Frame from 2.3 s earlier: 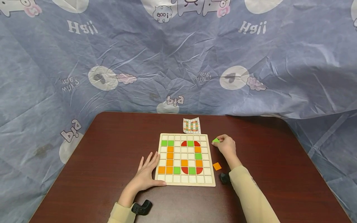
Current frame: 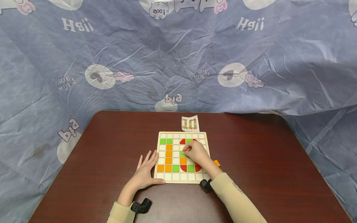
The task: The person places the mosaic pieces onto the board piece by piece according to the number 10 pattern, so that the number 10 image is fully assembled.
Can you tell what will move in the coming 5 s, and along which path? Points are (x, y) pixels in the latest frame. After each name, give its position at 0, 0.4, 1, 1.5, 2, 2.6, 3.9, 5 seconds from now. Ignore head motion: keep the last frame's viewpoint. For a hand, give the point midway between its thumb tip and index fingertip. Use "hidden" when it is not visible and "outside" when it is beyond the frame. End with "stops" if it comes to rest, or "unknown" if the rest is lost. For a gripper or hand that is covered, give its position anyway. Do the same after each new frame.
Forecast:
orange square mosaic tile: (216, 164) (216, 164) (216, 164) (216, 164) (215, 163) (217, 163) (201, 144) (182, 147)
right hand: (187, 153) (191, 147) (210, 146) (219, 157) (218, 164) (219, 165) (205, 145) (186, 146)

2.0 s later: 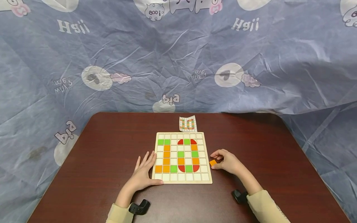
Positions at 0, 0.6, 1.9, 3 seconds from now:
orange square mosaic tile: (213, 162) (214, 163) (199, 144) (180, 147)
right hand: (215, 163) (216, 165) (203, 145) (184, 146)

